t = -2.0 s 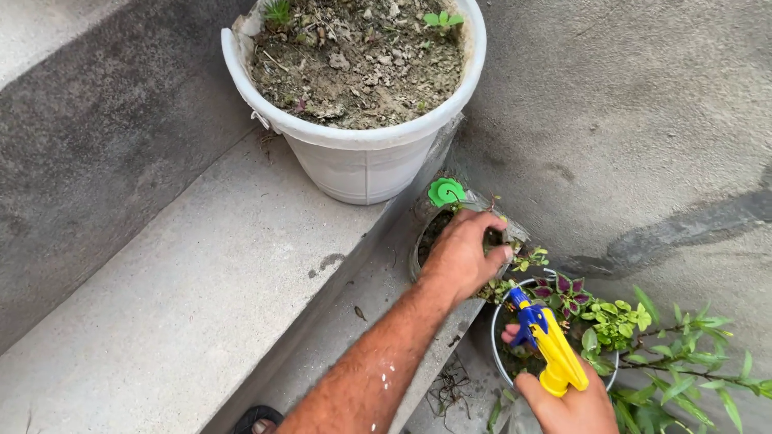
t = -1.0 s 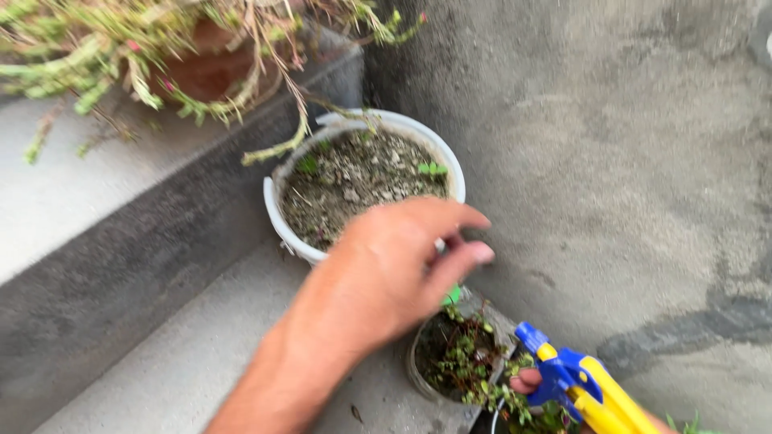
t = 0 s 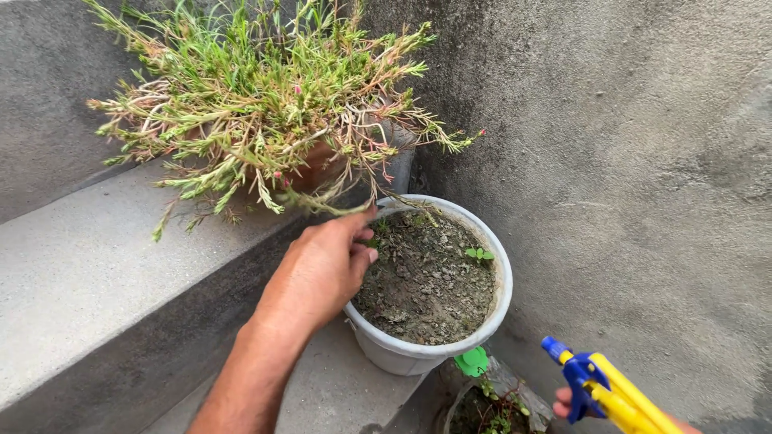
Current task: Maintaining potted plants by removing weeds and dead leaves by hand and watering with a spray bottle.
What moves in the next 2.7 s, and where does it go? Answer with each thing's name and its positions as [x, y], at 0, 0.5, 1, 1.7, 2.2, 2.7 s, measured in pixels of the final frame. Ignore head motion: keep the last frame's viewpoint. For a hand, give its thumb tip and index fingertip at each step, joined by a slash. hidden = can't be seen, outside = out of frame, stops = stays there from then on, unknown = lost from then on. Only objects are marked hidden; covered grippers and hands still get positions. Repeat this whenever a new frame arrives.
clear spray bottle with yellow and blue trigger head: [615, 400] [610, 405] [625, 413] [579, 411] [555, 409] [562, 407]
left hand: [371, 255]/[377, 211] [405, 277]/[401, 212] [434, 303]/[439, 242] [356, 272]/[347, 242] [357, 280]/[365, 238] [397, 307]/[394, 262]
right hand: [681, 411]/[633, 360] [602, 426]/[574, 383] [615, 424]/[574, 369] unknown

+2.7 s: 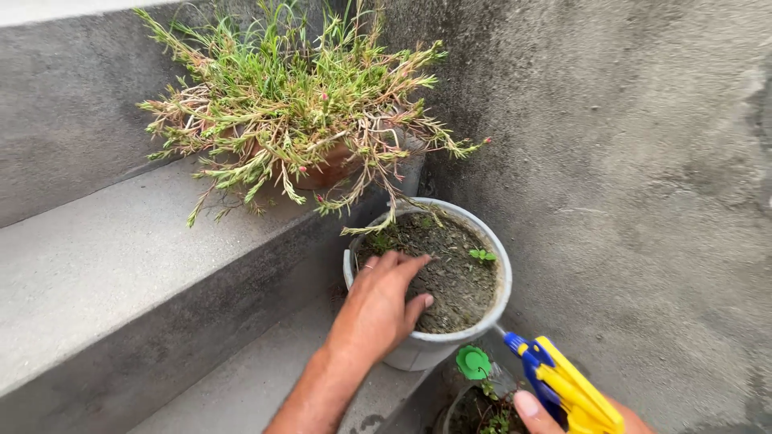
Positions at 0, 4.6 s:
left hand: [426, 298]/[423, 257] outside

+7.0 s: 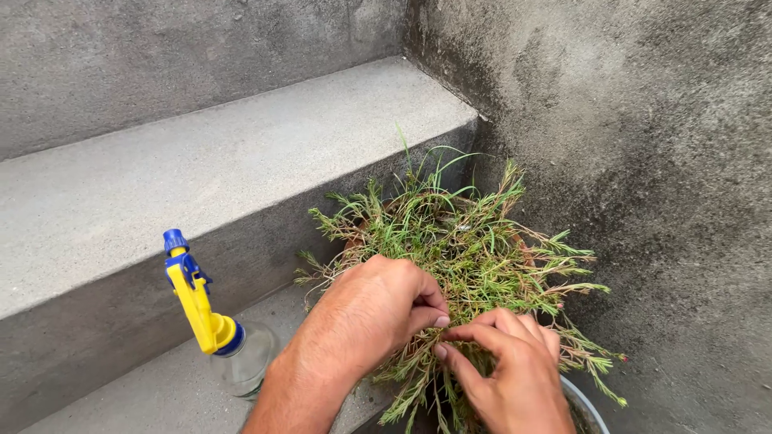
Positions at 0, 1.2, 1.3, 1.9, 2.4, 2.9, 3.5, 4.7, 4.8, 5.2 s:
left hand: [441, 325]/[434, 314] [425, 348]/[421, 336] [426, 348]/[420, 336] [422, 342]/[416, 333] [418, 335]/[414, 328] [413, 318]/[406, 316] [429, 426]/[422, 415] [457, 254]/[454, 254] [455, 253]/[453, 249] [458, 272]/[442, 239]
right hand: [435, 351]/[450, 327] [441, 337]/[451, 334] [442, 339]/[454, 336] [432, 347]/[438, 328] [425, 353]/[438, 333] [427, 350]/[438, 330] [449, 344]/[463, 317] [551, 277]/[560, 260] [539, 276]/[548, 261] [477, 242]/[472, 226]

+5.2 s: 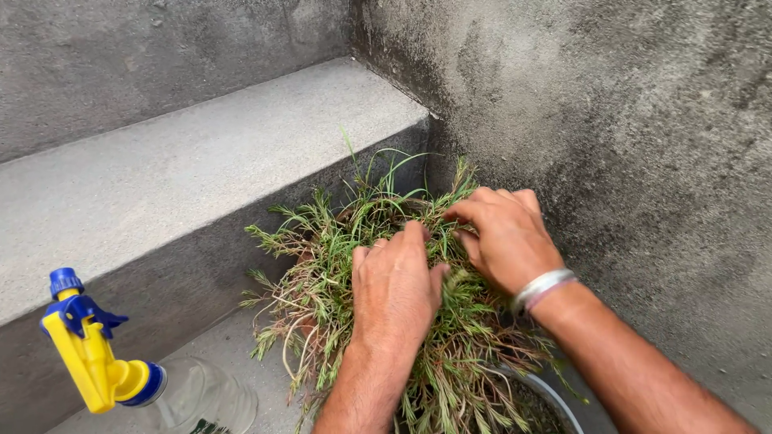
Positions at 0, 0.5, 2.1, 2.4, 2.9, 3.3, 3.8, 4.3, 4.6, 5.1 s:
right hand: [459, 235]/[454, 220] [452, 240]/[445, 235] unknown

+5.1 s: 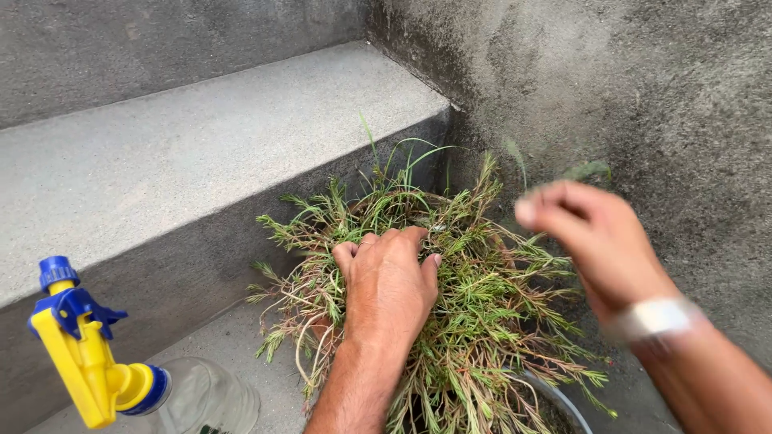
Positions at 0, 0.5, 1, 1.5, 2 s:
right hand: [520, 224]/[521, 219] [493, 406]/[504, 387] [452, 191]/[456, 187] [445, 206]/[450, 200] [442, 197]/[451, 200]

